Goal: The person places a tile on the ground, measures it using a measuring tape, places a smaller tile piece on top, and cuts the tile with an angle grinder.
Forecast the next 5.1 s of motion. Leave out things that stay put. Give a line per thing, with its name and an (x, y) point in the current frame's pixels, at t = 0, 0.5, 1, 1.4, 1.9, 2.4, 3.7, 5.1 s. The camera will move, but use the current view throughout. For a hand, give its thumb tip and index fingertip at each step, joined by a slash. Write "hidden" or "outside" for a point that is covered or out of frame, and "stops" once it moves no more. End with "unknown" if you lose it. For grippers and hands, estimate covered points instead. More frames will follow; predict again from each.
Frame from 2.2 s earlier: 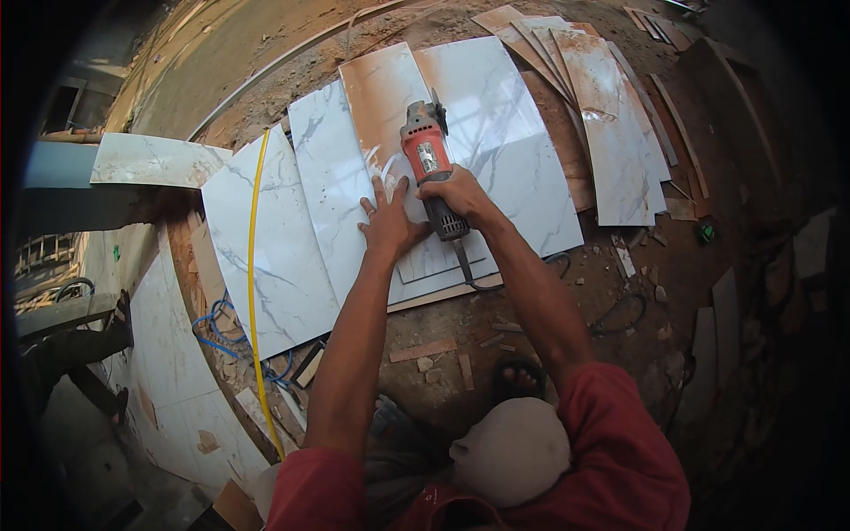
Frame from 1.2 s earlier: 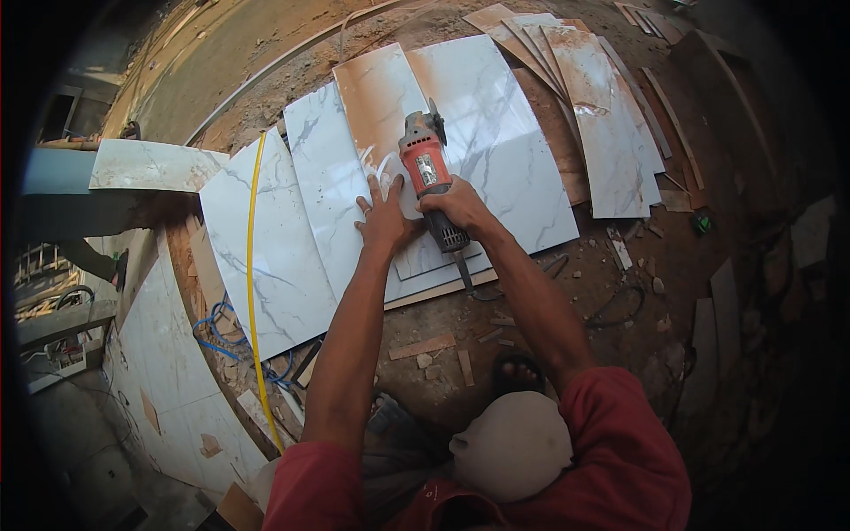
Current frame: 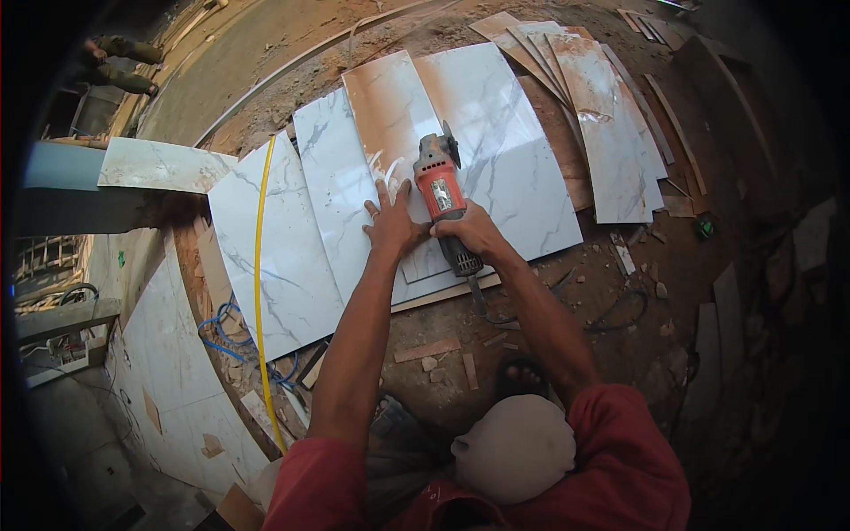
red and black angle grinder: (442, 194) (442, 202) (444, 210) (448, 219) (451, 226) (454, 236) (463, 252) (566, 226)
right hand: (436, 231)/(445, 213) (437, 238)/(446, 221) (441, 246)/(448, 233) (443, 256)/(451, 240) (445, 264)/(455, 245) (447, 274)/(458, 253) (455, 292)/(468, 268) (550, 275)/(553, 241)

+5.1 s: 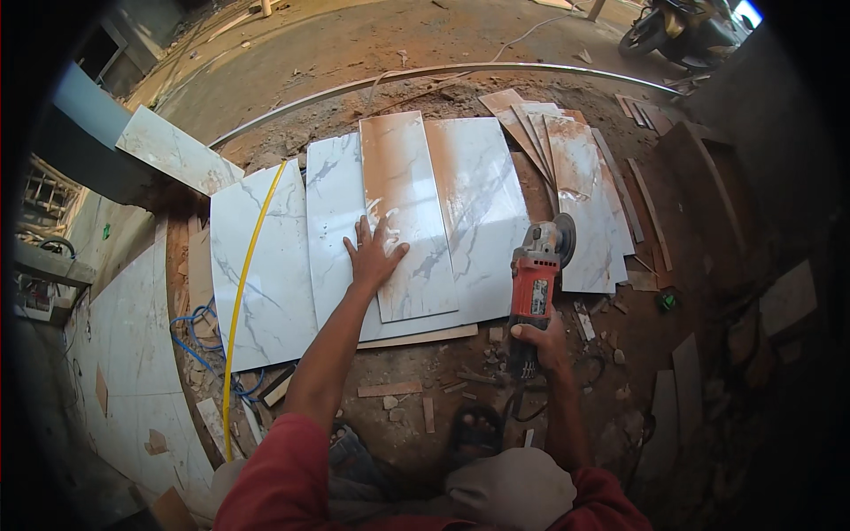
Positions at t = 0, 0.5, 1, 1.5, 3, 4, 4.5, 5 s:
red and black angle grinder: (535, 289) (554, 297) (568, 296) (575, 290) (575, 292) (444, 142) (444, 135) (444, 134)
narrow dusty white marble tile: (405, 212) (419, 209) (430, 205) (438, 201) stops
left hand: (409, 251)/(382, 218) (417, 232)/(394, 206) (426, 221)/(400, 200) (435, 215)/(409, 193) (437, 234)/(423, 206) (433, 265)/(417, 211) unknown
right hand: (516, 330)/(523, 303) (537, 334)/(542, 309) (549, 328)/(554, 307) (556, 325)/(558, 306) (558, 325)/(562, 298) (436, 163)/(442, 168) (435, 150)/(438, 157) (435, 151)/(438, 158)

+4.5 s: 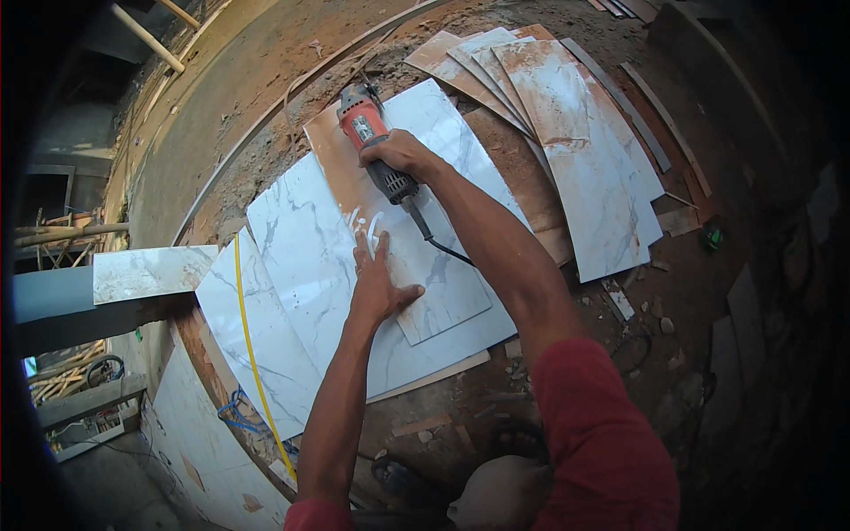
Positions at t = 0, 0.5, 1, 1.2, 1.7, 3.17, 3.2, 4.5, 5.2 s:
red and black angle grinder: (368, 135) (369, 134) (369, 134) (368, 134) (371, 137) (379, 155) (378, 155) (387, 170) (394, 179)
right hand: (363, 161)/(375, 163) (365, 161)/(375, 163) (362, 162)/(378, 165) (362, 163)/(378, 166) (365, 165)/(377, 168) (373, 183)/(386, 184) (374, 183)/(387, 184) (385, 199)/(393, 200) (392, 210)/(399, 212)

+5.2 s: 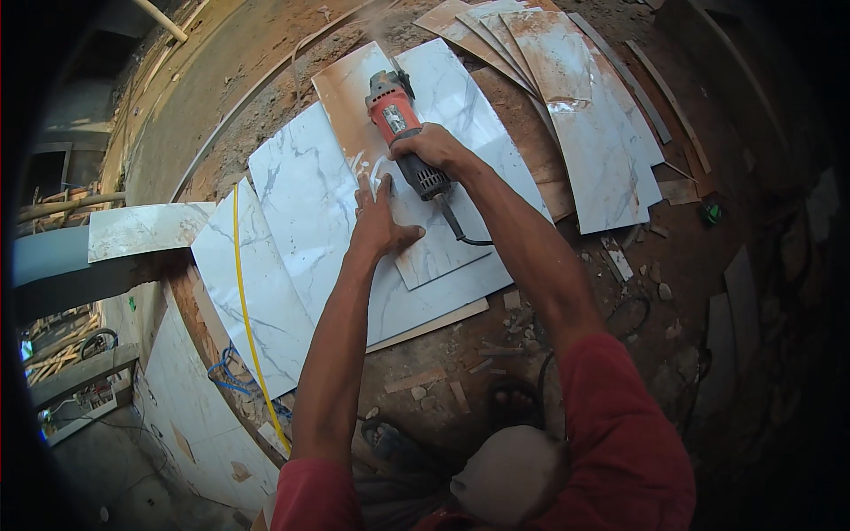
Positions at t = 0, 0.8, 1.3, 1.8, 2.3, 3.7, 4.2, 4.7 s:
red and black angle grinder: (398, 125) (405, 138) (409, 143) (413, 150) (415, 157) (426, 178) (431, 187) (435, 197)
right hand: (395, 153)/(402, 157) (403, 169)/(409, 170) (406, 177)/(413, 176) (410, 186)/(419, 186) (413, 194)/(421, 193) (427, 219)/(433, 208) (431, 230)/(437, 215) (434, 238)/(441, 223)

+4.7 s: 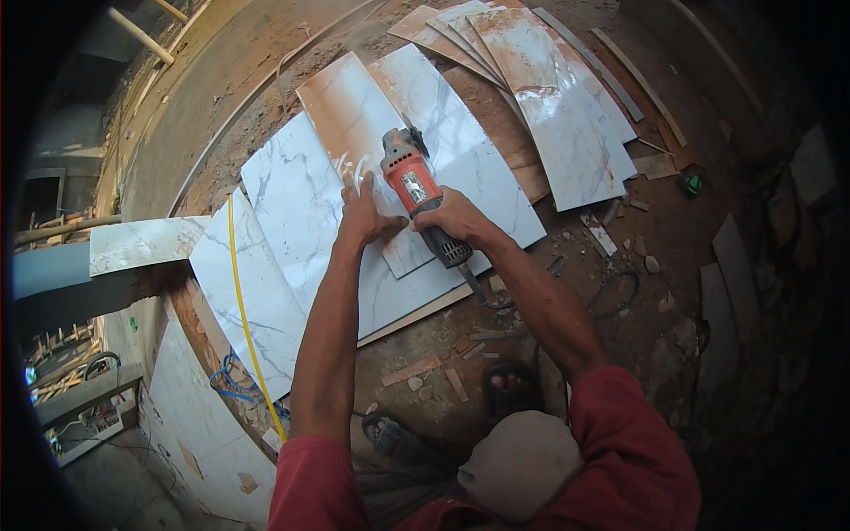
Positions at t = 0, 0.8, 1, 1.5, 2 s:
red and black angle grinder: (416, 189) (422, 200) (426, 203) (431, 212) (436, 222)
right hand: (417, 226)/(424, 213) (423, 241)/(429, 224) (427, 244)/(432, 228) (432, 253)/(440, 233) (435, 264)/(445, 240)

